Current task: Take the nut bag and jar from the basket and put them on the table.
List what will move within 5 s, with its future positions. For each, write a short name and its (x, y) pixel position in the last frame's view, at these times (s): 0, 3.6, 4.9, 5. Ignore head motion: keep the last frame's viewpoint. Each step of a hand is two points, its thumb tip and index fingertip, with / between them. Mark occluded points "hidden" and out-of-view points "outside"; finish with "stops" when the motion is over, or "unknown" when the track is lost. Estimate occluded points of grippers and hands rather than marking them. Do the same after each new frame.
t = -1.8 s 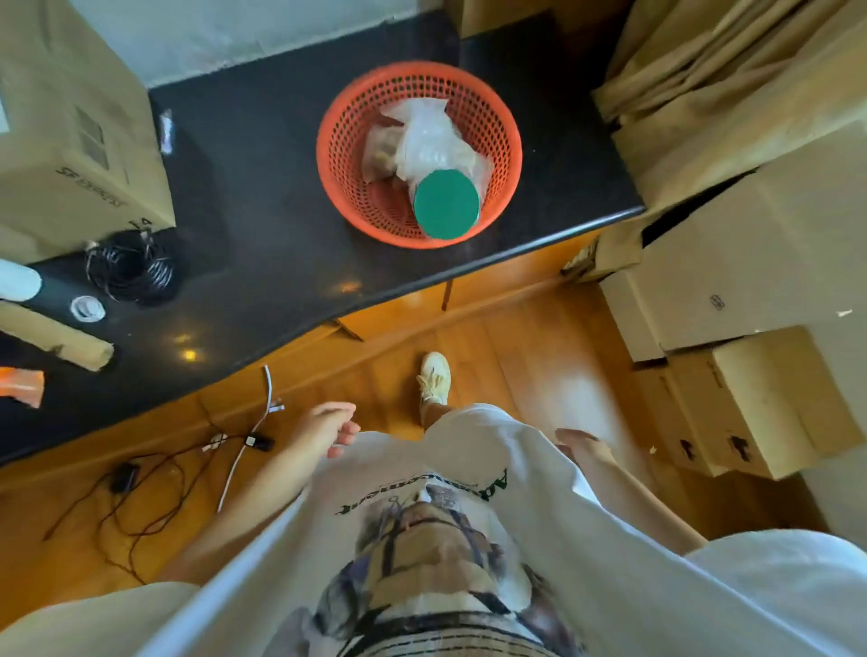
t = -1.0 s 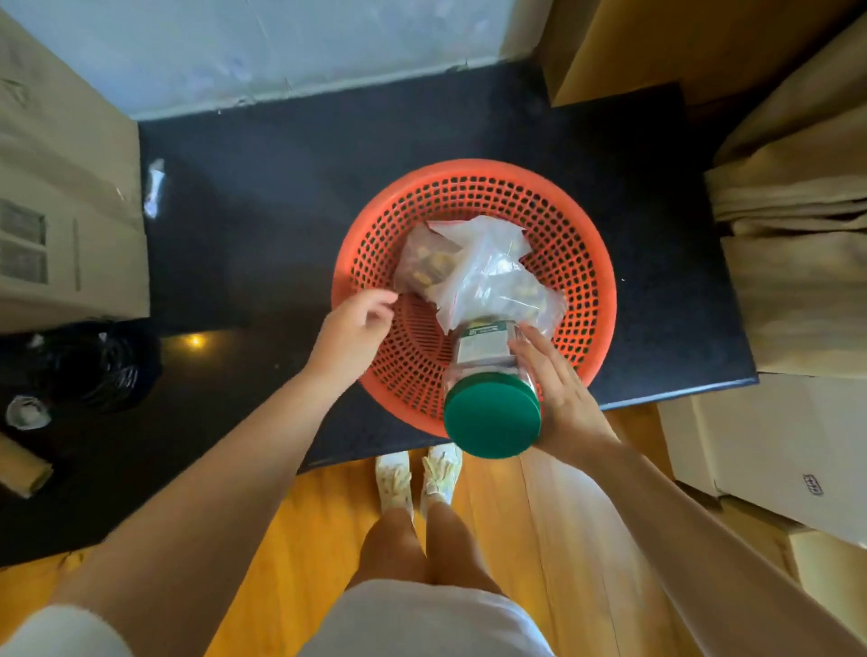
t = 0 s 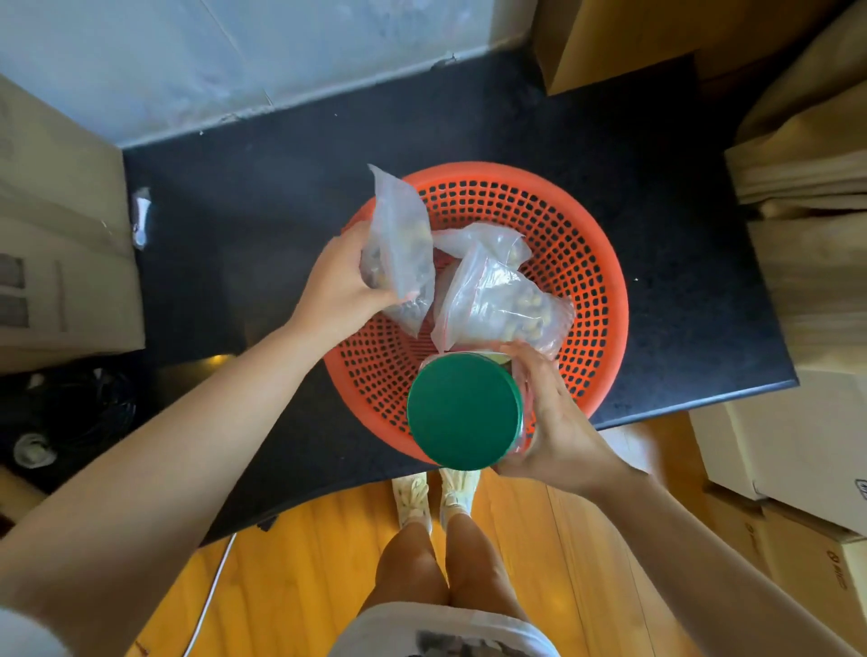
clear jar with green lid: (470, 404) hidden outside outside
clear zip bag of nuts: (400, 253) hidden outside outside

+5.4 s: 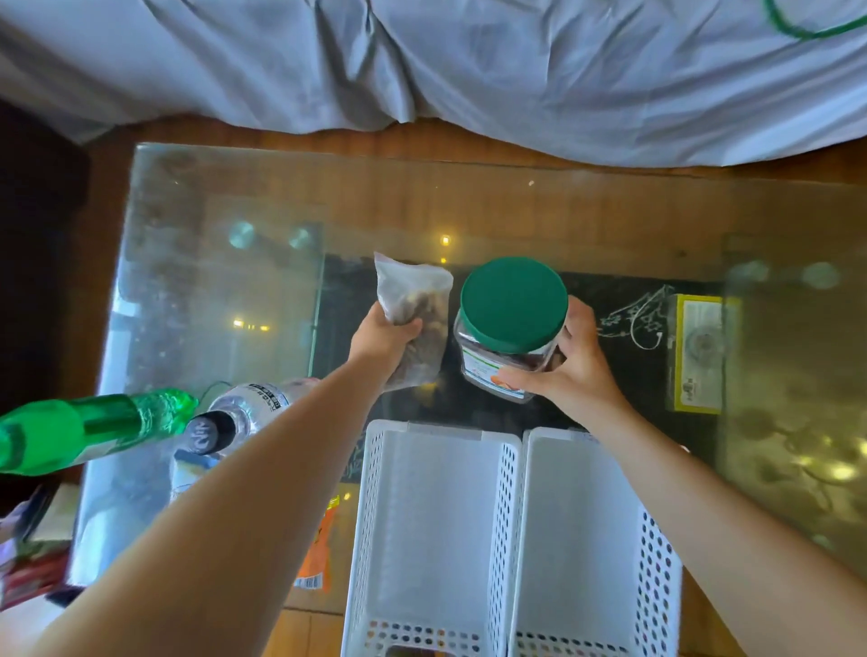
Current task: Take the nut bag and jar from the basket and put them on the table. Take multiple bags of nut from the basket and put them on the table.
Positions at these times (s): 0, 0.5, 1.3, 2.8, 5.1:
clear jar with green lid: (507, 332) (519, 345) (469, 451) hidden hidden
clear zip bag of nuts: (413, 322) (401, 324) (295, 426) hidden hidden
left hand: (421, 320)/(407, 306) (406, 332)/(368, 316) outside outside outside
right hand: (497, 380)/(538, 298) (516, 401)/(544, 316) (368, 634)/(361, 616) outside outside

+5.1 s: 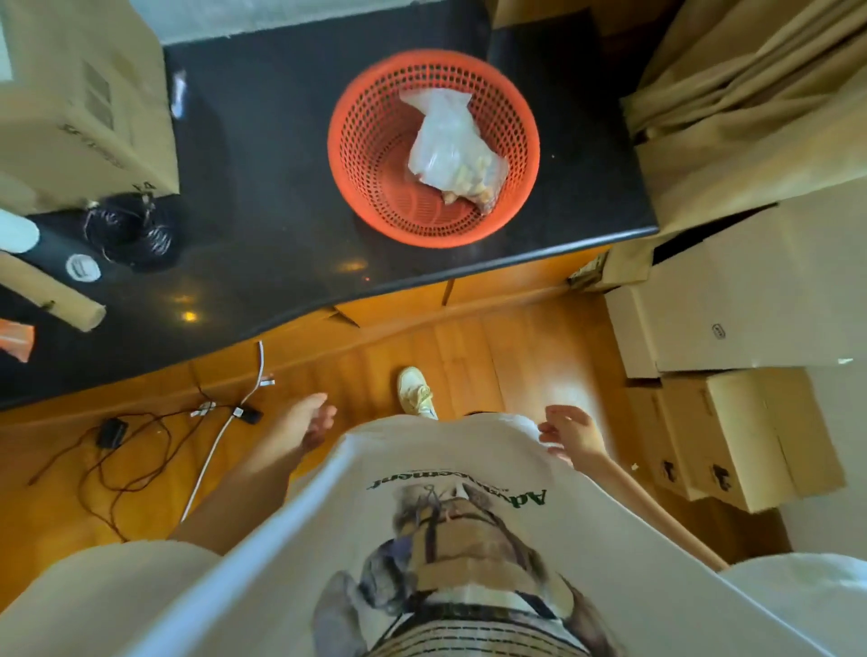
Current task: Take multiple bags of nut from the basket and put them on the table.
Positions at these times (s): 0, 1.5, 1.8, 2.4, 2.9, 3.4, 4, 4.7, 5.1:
clear zip bag of nuts: (440, 104) (462, 97) (454, 34) (415, 99) (485, 316) outside outside outside outside
clear zip bag of nuts: (458, 163) (449, 135) (481, 92) (534, 159) (560, 444) outside outside outside outside
left hand: (328, 393)/(336, 392) (439, 115)/(444, 109) (430, 58)/(421, 65) (400, 137)/(412, 120) (478, 352)/(503, 315) outside outside outside outside
right hand: (548, 416)/(544, 411) (466, 185)/(469, 150) (470, 144)/(484, 131) (517, 206)/(529, 191) (555, 440)/(564, 428) outside outside outside outside

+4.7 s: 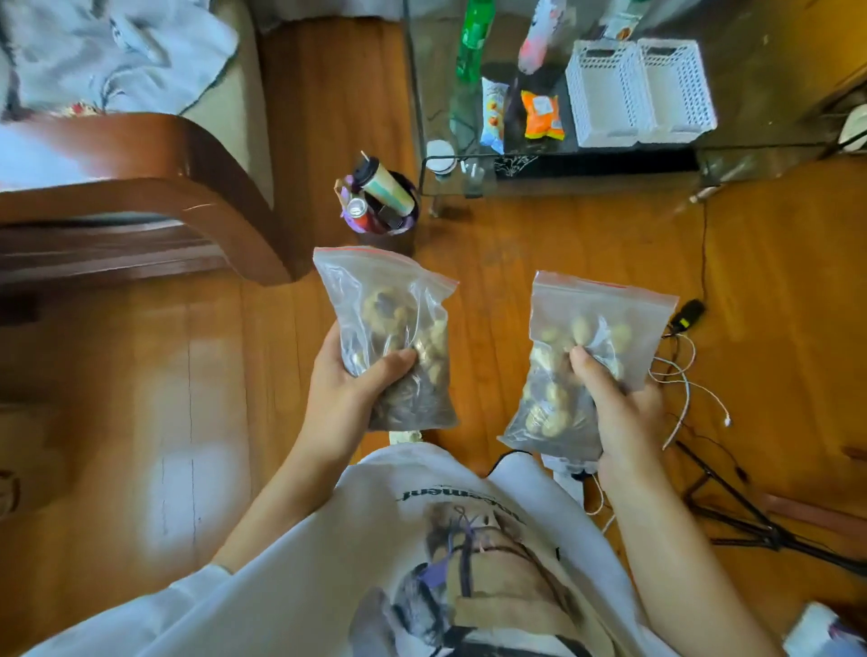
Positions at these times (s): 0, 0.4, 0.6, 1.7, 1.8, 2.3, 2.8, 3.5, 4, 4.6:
clear zip bag of nuts: (390, 339) (487, 204) (565, 120) outside outside outside (661, 14) (651, 24) stops
clear zip bag of nuts: (585, 366) (648, 264) (699, 192) outside outside outside (709, 23) (692, 35) (698, 27) (698, 27)
left hand: (414, 357)/(399, 325) (503, 222)/(492, 201) (577, 138)/(563, 118) outside outside outside (672, 9)/(644, 19) (663, 25)/(630, 28) (679, 25)/(672, 31) (591, 212)/(588, 210)
right hand: (570, 352)/(587, 331) (637, 251)/(646, 242) (685, 184)/(702, 169) outside outside outside (705, 14)/(703, 23) (690, 31)/(692, 37) (708, 17)/(697, 26) (646, 79)/(646, 80)

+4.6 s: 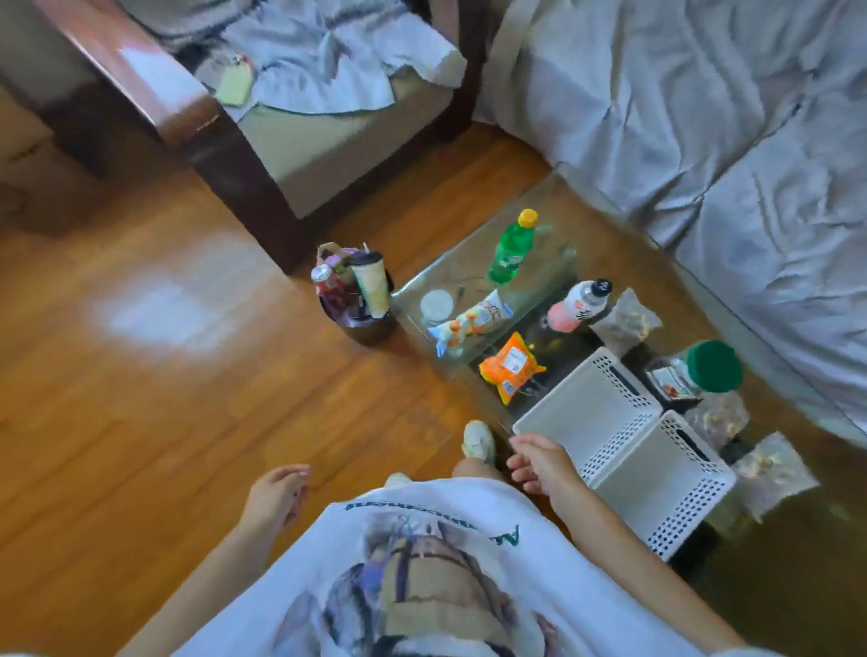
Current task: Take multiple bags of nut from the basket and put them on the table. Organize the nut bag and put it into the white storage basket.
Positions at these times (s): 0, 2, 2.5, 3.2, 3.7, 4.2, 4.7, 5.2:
left hand: (300, 480)/(310, 475) outside outside outside outside outside outside outside

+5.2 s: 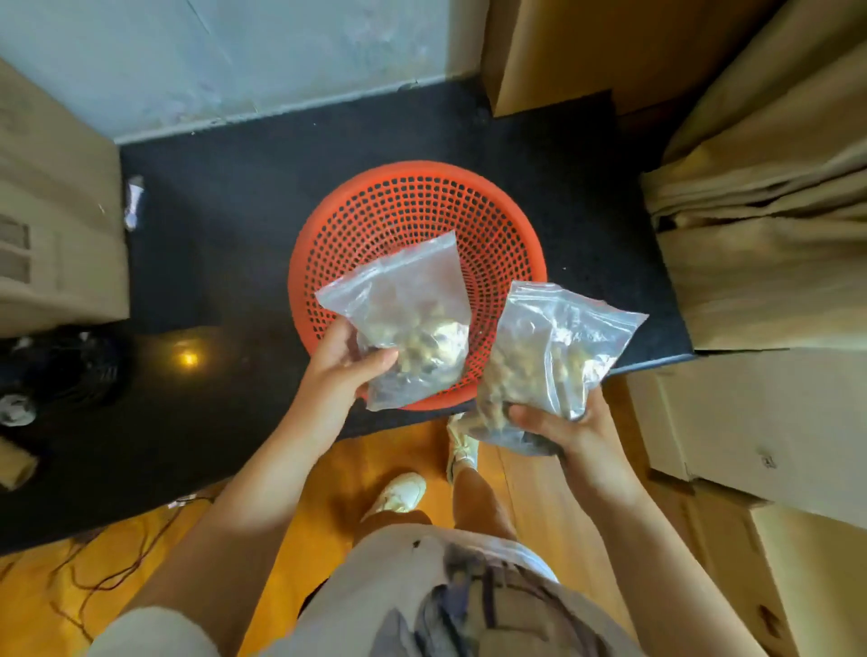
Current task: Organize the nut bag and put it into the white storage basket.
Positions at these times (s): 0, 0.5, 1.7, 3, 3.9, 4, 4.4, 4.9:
clear zip bag of nuts: (406, 322) outside outside hidden hidden hidden outside outside
clear zip bag of nuts: (549, 368) outside outside hidden hidden hidden outside outside
left hand: (394, 353)/(393, 313) outside/(467, 643) outside unknown
right hand: (512, 418)/(524, 357) outside unknown

